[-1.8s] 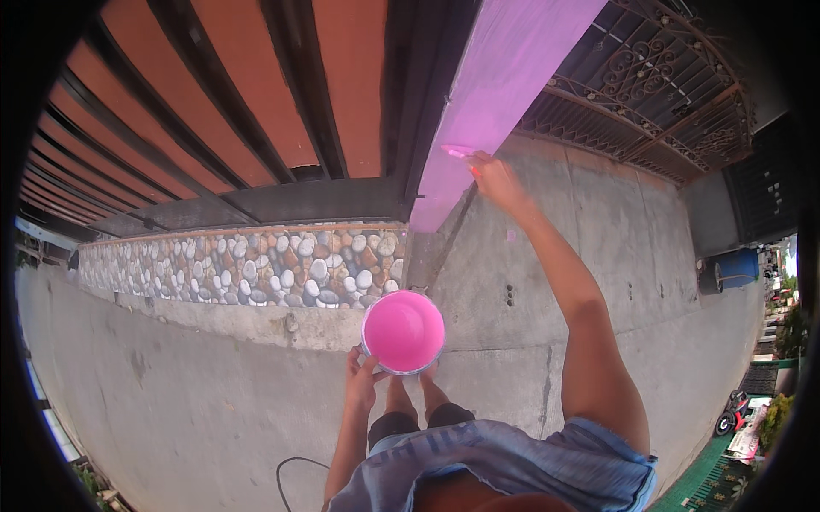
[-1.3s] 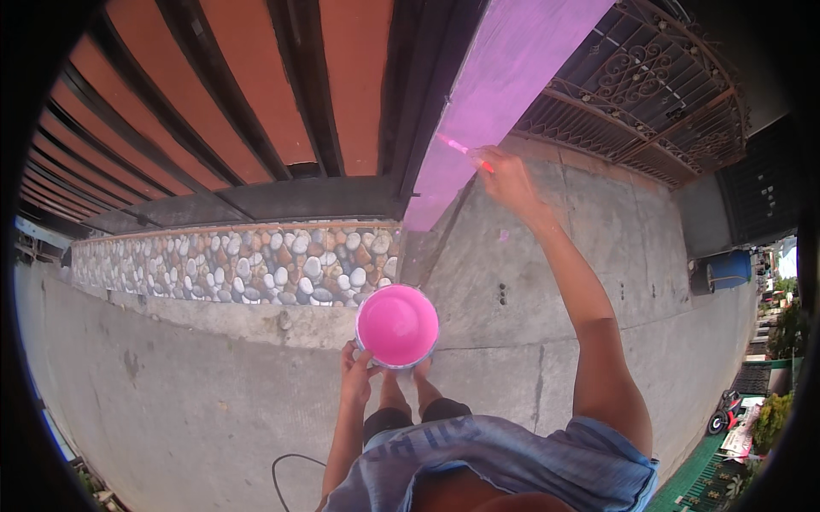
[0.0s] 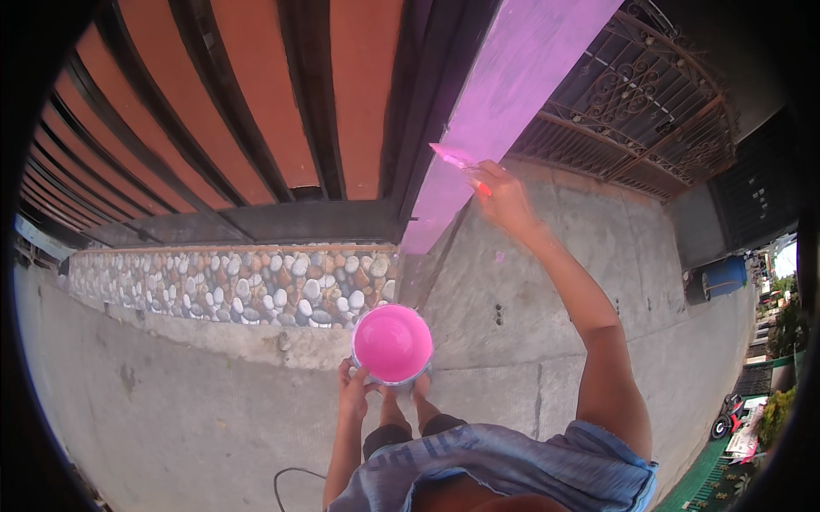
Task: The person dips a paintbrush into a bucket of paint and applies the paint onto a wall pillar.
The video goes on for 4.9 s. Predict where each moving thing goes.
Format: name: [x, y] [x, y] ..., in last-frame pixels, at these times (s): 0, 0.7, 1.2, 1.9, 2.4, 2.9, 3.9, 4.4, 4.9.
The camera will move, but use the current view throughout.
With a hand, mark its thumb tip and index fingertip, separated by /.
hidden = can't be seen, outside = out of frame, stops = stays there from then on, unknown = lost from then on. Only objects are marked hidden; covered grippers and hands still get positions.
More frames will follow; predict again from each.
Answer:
small bucket of pink paint: [392, 344] [388, 344] [392, 341] [398, 340] [393, 336] [388, 339] [389, 345] [417, 351] [430, 352]
paintbrush with orange handle: [461, 166] [486, 154] [555, 73] [553, 60] [576, 16] [486, 128] [594, 77] [517, 135] [549, 99]
left hand: [366, 365]/[361, 360] [361, 365]/[356, 360] [365, 360]/[360, 357] [370, 360]/[365, 357] [368, 357]/[360, 352] [361, 360]/[355, 355] [365, 365]/[361, 363] [392, 374]/[386, 371] [408, 376]/[402, 373]
right hand: [477, 185]/[471, 172] [502, 172]/[495, 159] [559, 112]/[553, 90] [560, 105]/[552, 79] [574, 49]/[569, 31] [502, 140]/[494, 128] [588, 107]/[587, 90] [523, 144]/[512, 130] [552, 133]/[551, 116]

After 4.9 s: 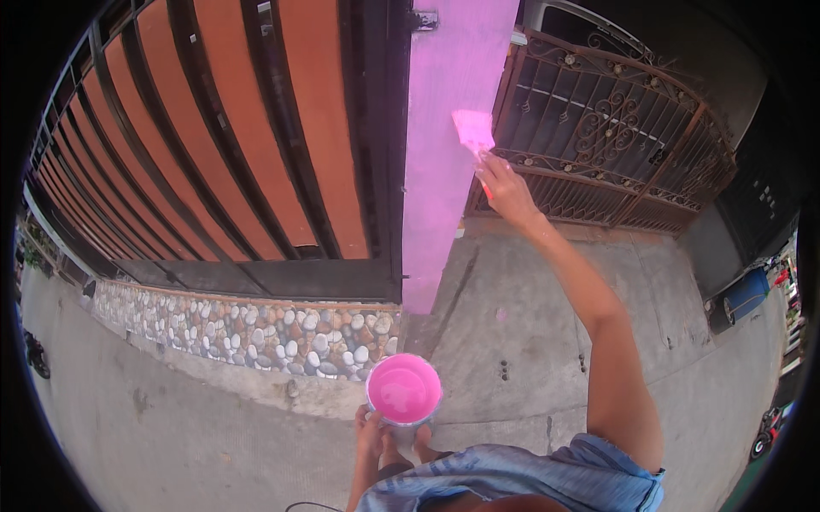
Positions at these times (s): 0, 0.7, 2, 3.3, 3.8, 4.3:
small bucket of pink paint: [404, 390] [404, 387] [387, 404] [199, 430] [148, 391] [108, 378]
paintbrush with orange handle: [478, 151] [509, 64] [428, 371] [184, 420] [145, 389] [113, 383]
left hand: [382, 409]/[377, 407] [381, 408]/[377, 408] [369, 416]/[362, 411] [195, 450]/[194, 451] [147, 410]/[148, 411] [107, 394]/[109, 396]
right hand: [487, 181]/[480, 166] [518, 96]/[510, 77] [442, 355]/[436, 352] [179, 426]/[189, 418] [141, 391]/[147, 384] [111, 383]/[113, 378]

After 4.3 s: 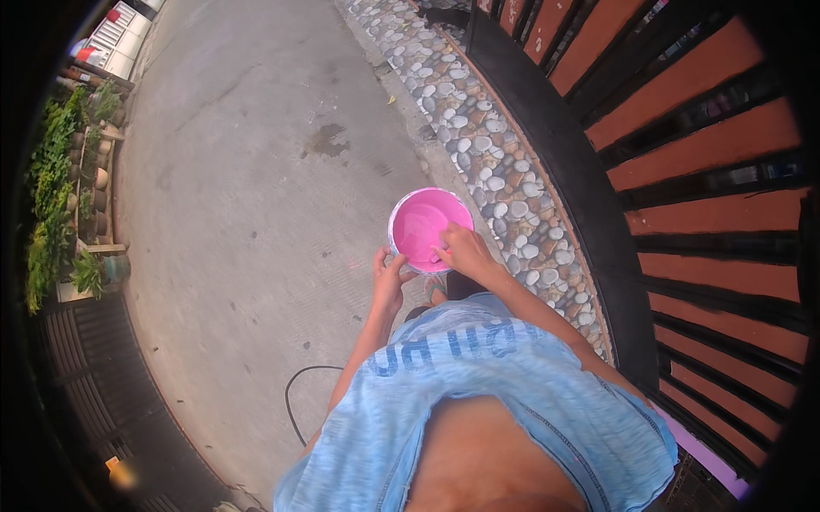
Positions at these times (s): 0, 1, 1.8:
small bucket of pink paint: [430, 229] [341, 20] outside
paintbrush with orange handle: [437, 251] [350, 10] outside
left hand: [404, 252]/[399, 250] [322, 29]/[318, 31] outside
right hand: [436, 249]/[445, 242] [350, 5]/[356, 5] outside

